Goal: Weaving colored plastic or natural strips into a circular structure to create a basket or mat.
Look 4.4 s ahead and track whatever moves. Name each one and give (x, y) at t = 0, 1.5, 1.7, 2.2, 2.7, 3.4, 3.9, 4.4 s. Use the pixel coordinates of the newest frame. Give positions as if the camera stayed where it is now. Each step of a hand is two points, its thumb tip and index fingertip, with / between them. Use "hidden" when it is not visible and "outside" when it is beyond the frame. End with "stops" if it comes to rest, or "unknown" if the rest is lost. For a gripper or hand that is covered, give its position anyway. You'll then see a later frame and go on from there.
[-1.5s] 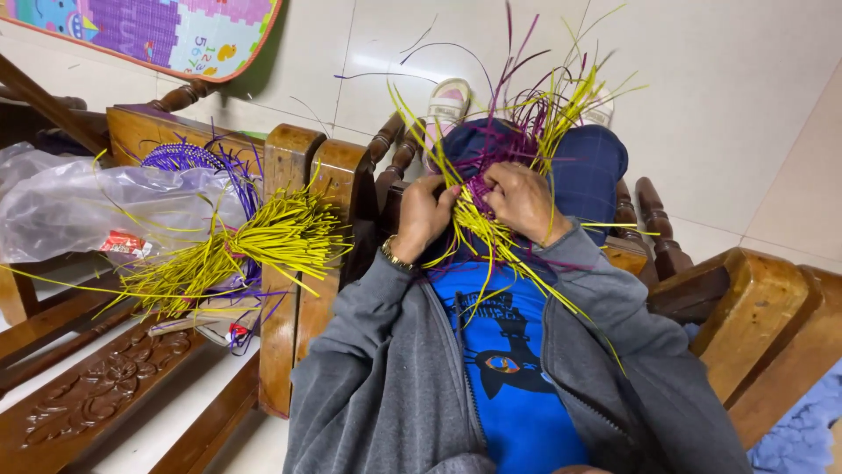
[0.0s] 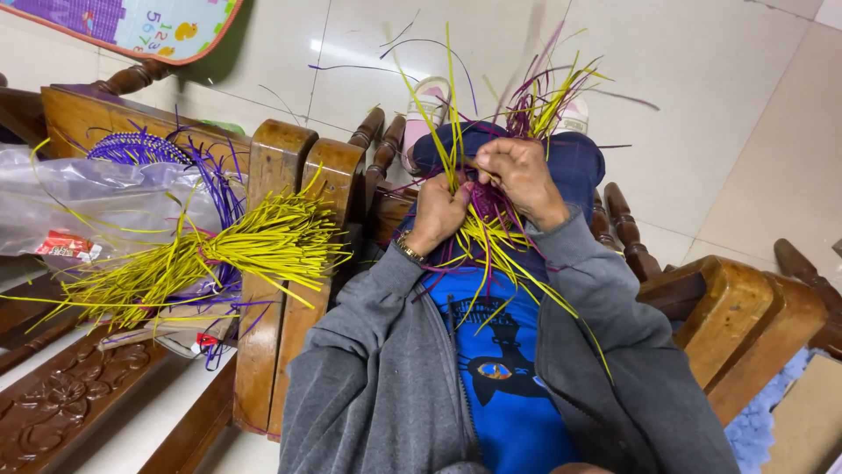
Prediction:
magenta and yellow woven basket piece: (487, 201) (471, 206) (470, 203) (476, 201) stops
left hand: (469, 184)/(467, 187) (449, 203)/(450, 201) (444, 203)/(447, 202) (450, 203)/(458, 206) (452, 204)/(453, 202) (452, 201)/(456, 203) (455, 200)/(459, 199) (453, 201)/(461, 194)
right hand: (480, 157)/(474, 157) (456, 200)/(453, 196) (449, 197)/(448, 196) (469, 220)/(470, 219) (452, 206)/(446, 206) (471, 217)/(479, 211) (473, 188)/(469, 191) (467, 203)/(457, 208)

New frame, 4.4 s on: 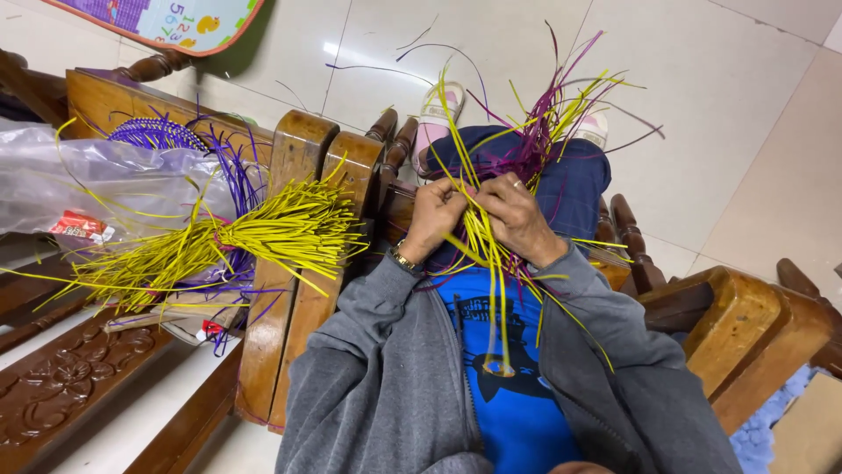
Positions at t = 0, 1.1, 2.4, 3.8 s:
magenta and yellow woven basket piece: (492, 198) (492, 200) (505, 203) (506, 183)
left hand: (466, 197)/(474, 191) (472, 190)/(479, 186) (482, 199)/(484, 193) (487, 185)/(487, 182)
right hand: (482, 198)/(471, 202) (484, 184)/(481, 180) (486, 190)/(487, 189) (496, 209)/(485, 213)

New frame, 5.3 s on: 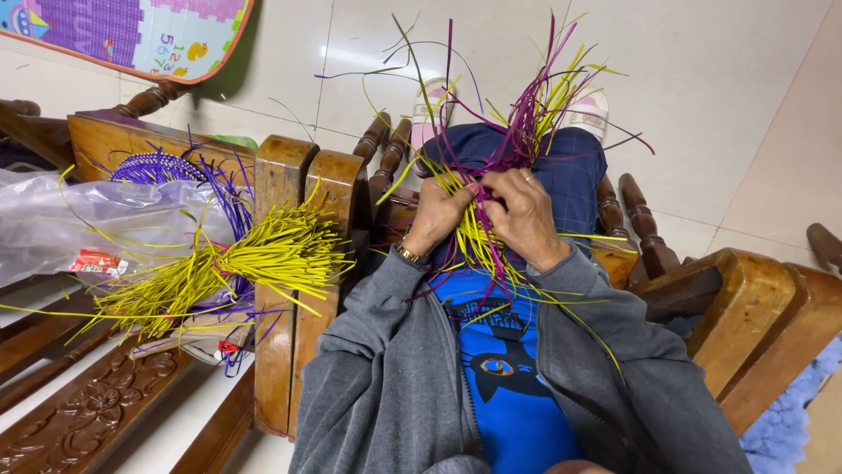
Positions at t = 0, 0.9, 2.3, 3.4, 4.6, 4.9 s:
left hand: (474, 187)/(477, 187) (460, 175)/(459, 185) (462, 167)/(467, 185) (476, 179)/(480, 178) (455, 187)/(451, 182) (451, 187)/(454, 181)
right hand: (485, 200)/(483, 185) (475, 183)/(471, 174) (495, 192)/(496, 182) (484, 173)/(478, 175) (489, 205)/(480, 202) (469, 192)/(463, 181)

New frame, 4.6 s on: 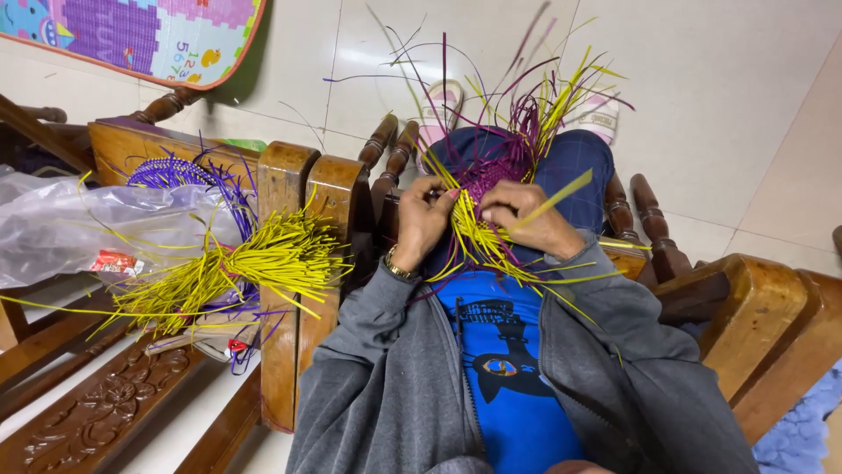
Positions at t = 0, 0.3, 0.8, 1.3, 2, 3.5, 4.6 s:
left hand: (454, 191)/(450, 186) (450, 191)/(453, 186) (447, 194)/(450, 190) (449, 197)/(454, 197) (448, 209)/(453, 207) (462, 195)/(464, 195) (468, 192)/(469, 186)
right hand: (486, 210)/(477, 207) (466, 197)/(460, 187) (489, 207)/(498, 211) (484, 198)/(479, 185) (452, 203)/(442, 199) (467, 185)/(473, 185) (470, 181)/(459, 182)

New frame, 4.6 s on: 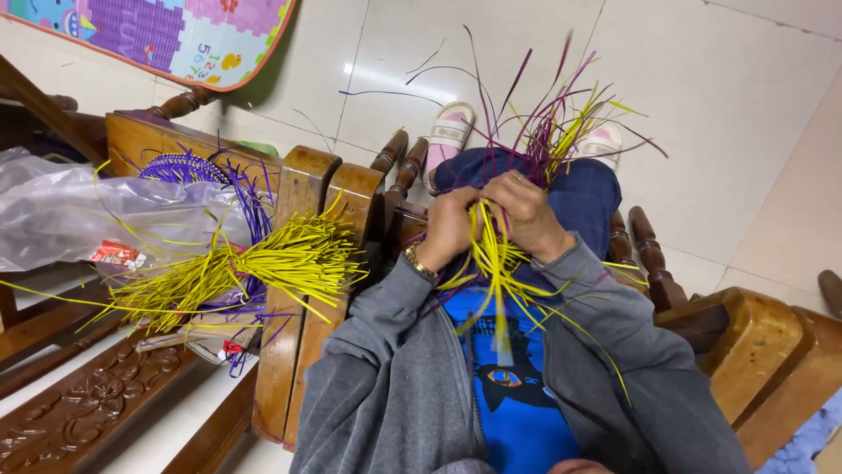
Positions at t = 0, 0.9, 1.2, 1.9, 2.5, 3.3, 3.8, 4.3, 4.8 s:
magenta and yellow woven basket piece: (500, 211) (508, 210) (504, 208) (506, 209) (513, 195) (492, 213) (494, 216) (495, 218) (513, 203)
left hand: (482, 207)/(483, 201) (483, 204)/(483, 201) (489, 198)/(495, 194) (487, 198)/(489, 205) (503, 182)/(489, 187) (459, 218)/(460, 220) (459, 218)/(463, 221) (458, 221)/(462, 223) (486, 198)/(485, 208)
right hand: (489, 195)/(478, 195) (490, 188)/(487, 192) (496, 199)/(496, 186) (505, 208)/(496, 211) (474, 246)/(493, 222) (470, 208)/(459, 208) (472, 206)/(462, 200) (480, 209)/(469, 217) (477, 244)/(501, 236)

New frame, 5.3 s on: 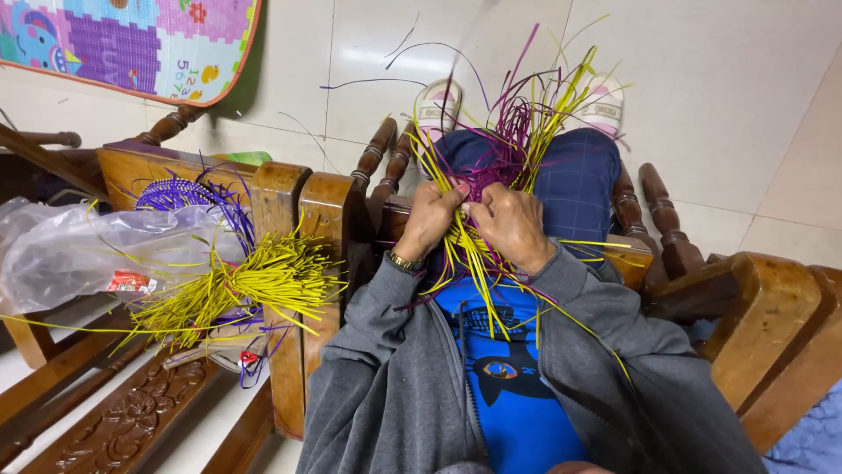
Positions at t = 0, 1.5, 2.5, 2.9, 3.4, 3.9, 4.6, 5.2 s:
magenta and yellow woven basket piece: (488, 186) (483, 196) (485, 192) (473, 203) (475, 203) (477, 196) (470, 202) (472, 215)
left hand: (464, 185)/(467, 192) (468, 186)/(473, 196) (443, 196)/(447, 192) (433, 233)/(432, 229) (440, 232)/(440, 230) (439, 228)/(435, 232) (405, 249)/(405, 252) (437, 226)/(436, 220)
right hand: (474, 201)/(486, 206) (488, 180)/(488, 184) (472, 216)/(484, 194) (468, 216)/(478, 200) (468, 217)/(480, 208) (464, 219)/(474, 211) (462, 223)/(472, 218) (465, 203)/(451, 193)

